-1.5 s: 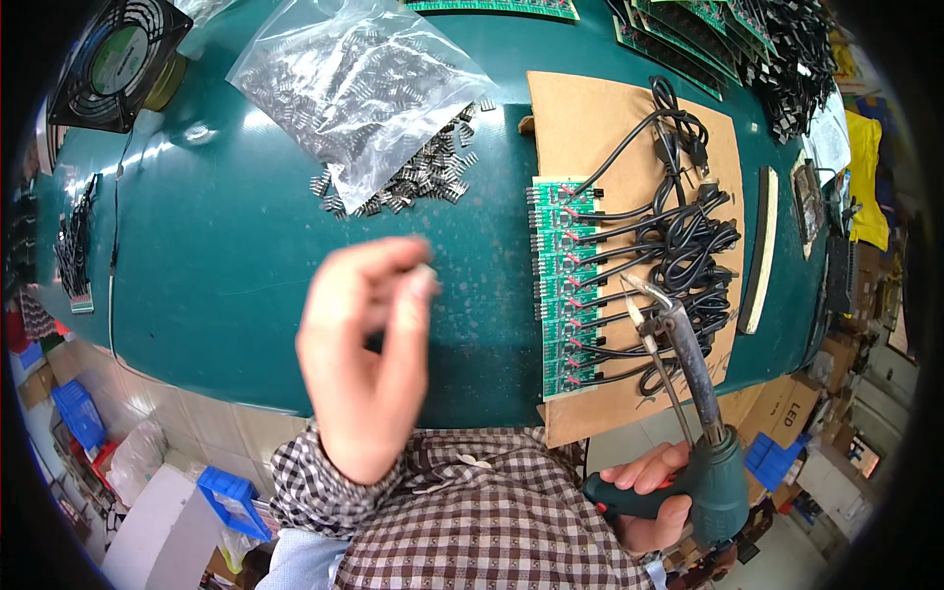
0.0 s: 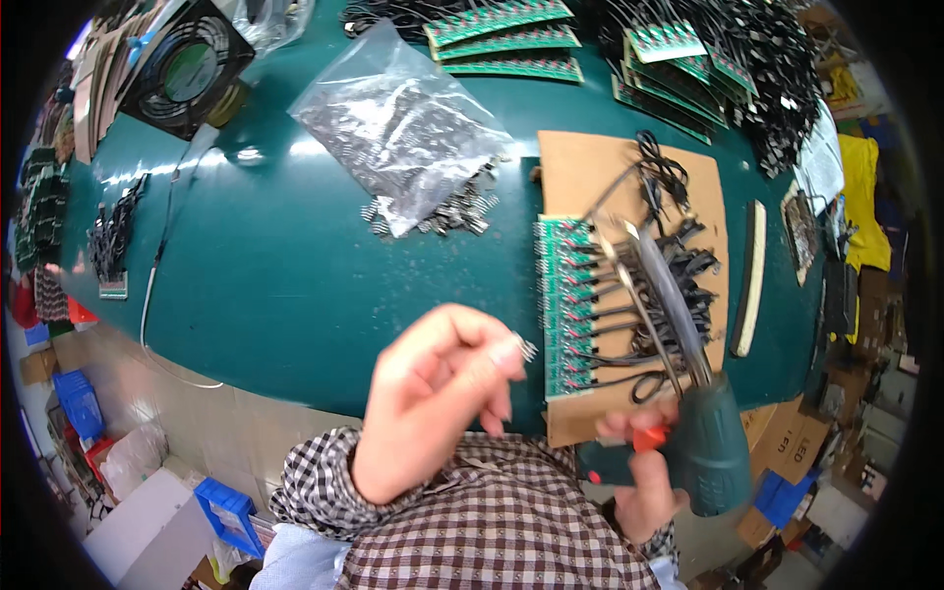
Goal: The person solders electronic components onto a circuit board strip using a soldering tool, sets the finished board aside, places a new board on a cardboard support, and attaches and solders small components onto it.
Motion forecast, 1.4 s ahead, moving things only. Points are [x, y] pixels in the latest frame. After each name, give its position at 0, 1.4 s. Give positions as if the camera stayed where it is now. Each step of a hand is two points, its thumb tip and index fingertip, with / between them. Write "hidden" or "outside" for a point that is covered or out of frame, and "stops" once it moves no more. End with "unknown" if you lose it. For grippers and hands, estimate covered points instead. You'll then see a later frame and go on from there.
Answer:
small black pin connector: [527, 350] [592, 439]
left hand: [500, 344]/[504, 341] [571, 454]/[574, 440]
right hand: [638, 458]/[652, 406] [593, 451]/[637, 413]

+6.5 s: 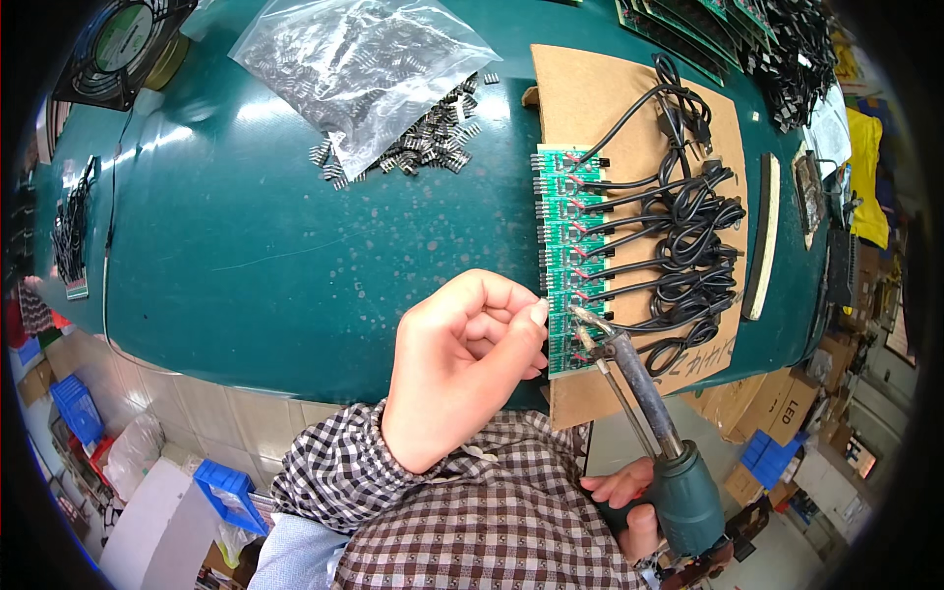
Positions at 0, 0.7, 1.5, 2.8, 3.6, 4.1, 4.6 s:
green soldering gun: [677, 460] [724, 420] [719, 422] [727, 376] [721, 404] [712, 459] [681, 465]
small black pin connector: hidden hidden hidden [625, 425] [579, 420] [544, 323] [543, 324]
left hand: [541, 315]/[537, 310] [353, 197]/[333, 187] [415, 177]/[406, 155] [590, 435]/[621, 410] [548, 432]/[553, 415] [535, 334]/[531, 327] [534, 337]/[534, 329]
right hand: [647, 508]/[624, 487] [703, 474]/[682, 427] [699, 475]/[678, 429] [616, 429]/[648, 406] [610, 456]/[650, 427] [664, 511]/[679, 452] [652, 520]/[634, 464]

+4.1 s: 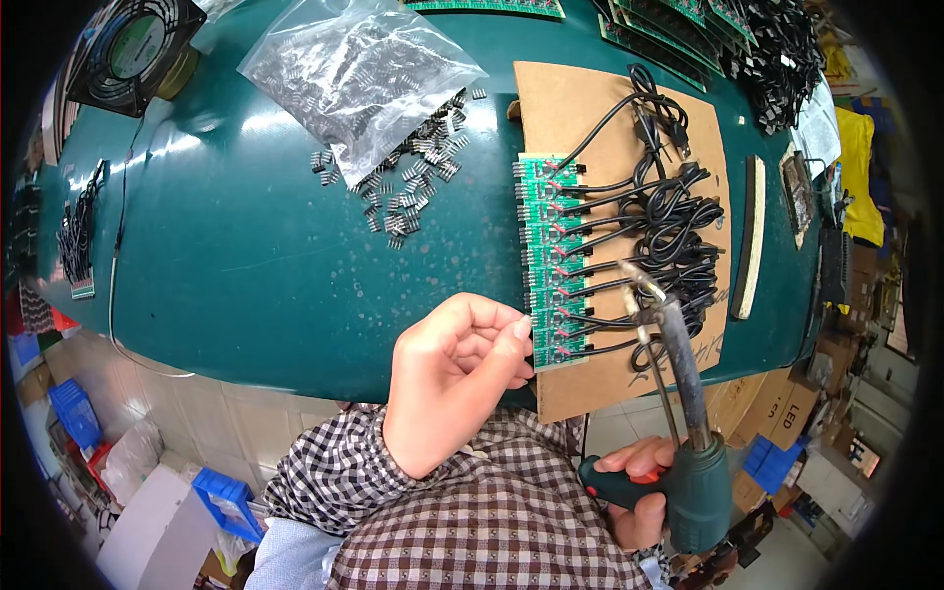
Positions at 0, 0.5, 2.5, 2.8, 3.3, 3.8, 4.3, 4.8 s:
green soldering gun: [699, 450] [671, 460] [656, 454] [654, 455] [652, 459] [662, 463] [655, 452] [652, 456]
right hand: [653, 502]/[667, 445] [642, 512]/[625, 461] [626, 503]/[610, 479] [623, 502]/[609, 482] [625, 508]/[606, 490] [636, 512]/[610, 492] [625, 503]/[608, 477] [620, 504]/[611, 479]

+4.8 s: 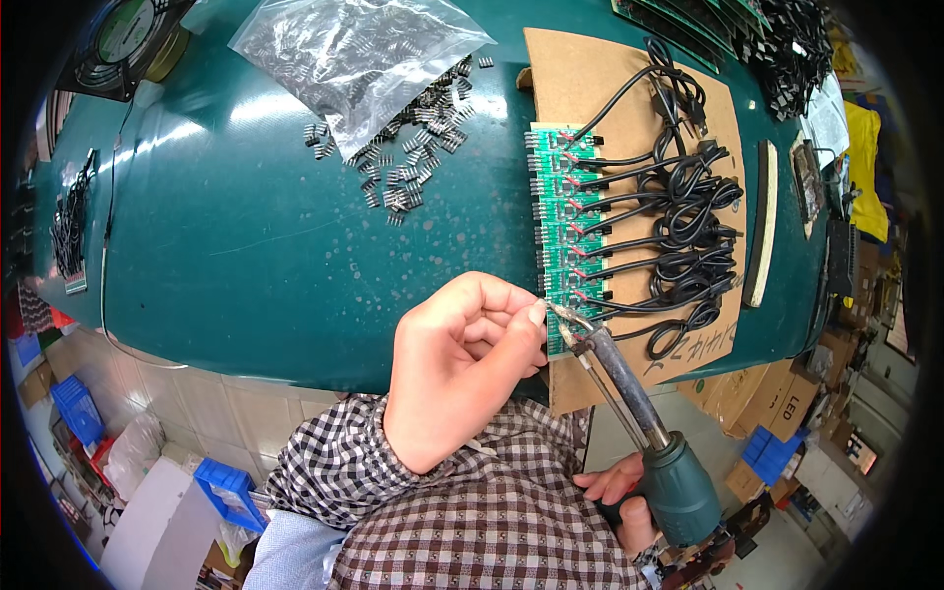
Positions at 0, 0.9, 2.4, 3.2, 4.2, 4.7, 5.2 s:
green soldering gun: [665, 448] [680, 454] [721, 365] [693, 390] [678, 455] [669, 448] [665, 448]
small black pin connector: hidden hidden [616, 394] [595, 422] [544, 322] stops
left hand: [537, 315]/[534, 310] [538, 313]/[533, 310] [584, 415]/[598, 385] [566, 441]/[570, 426] [537, 337]/[525, 339] unknown
right hand: [633, 499]/[622, 472] [648, 507]/[622, 489] [610, 426]/[643, 388] [604, 433]/[623, 400] [654, 512]/[631, 471] [648, 506]/[625, 473] [644, 506]/[625, 470]

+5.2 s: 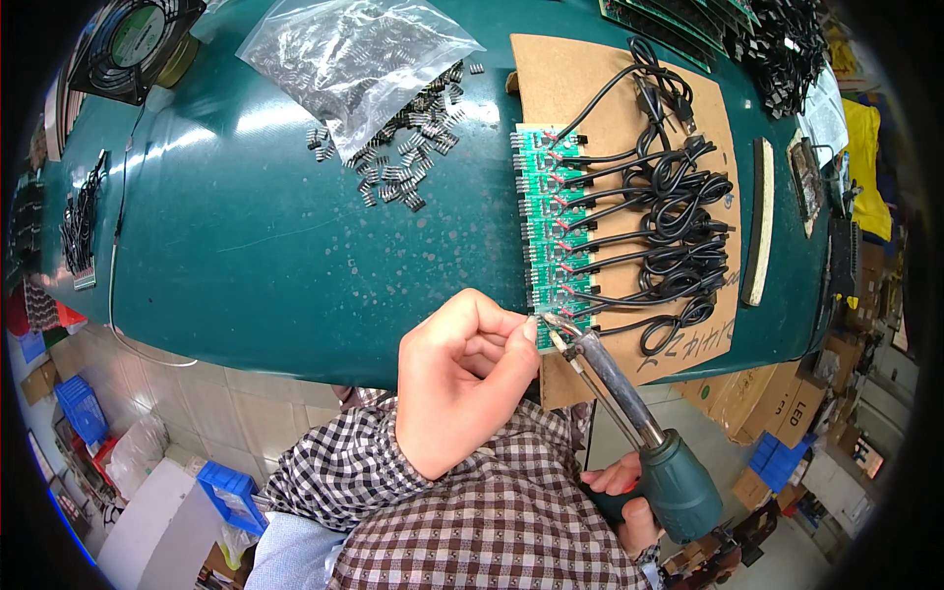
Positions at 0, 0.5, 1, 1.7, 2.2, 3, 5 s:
green soldering gun: [661, 447] [659, 453] [667, 459] [727, 424] [728, 422] [700, 397] [661, 461]
small black pin connector: hidden hidden hidden [416, 200] [485, 286] [594, 428] hidden
left hand: [525, 334]/[517, 335] [526, 331]/[517, 335] [527, 331]/[519, 336] [402, 214]/[392, 195] [435, 289]/[434, 268] [561, 442]/[567, 428] unknown
right hand: [638, 505]/[622, 470] [635, 511]/[625, 464] [639, 515]/[624, 481] [707, 482]/[678, 430] [695, 482]/[670, 426] [586, 438]/[620, 416] [635, 513]/[616, 480]

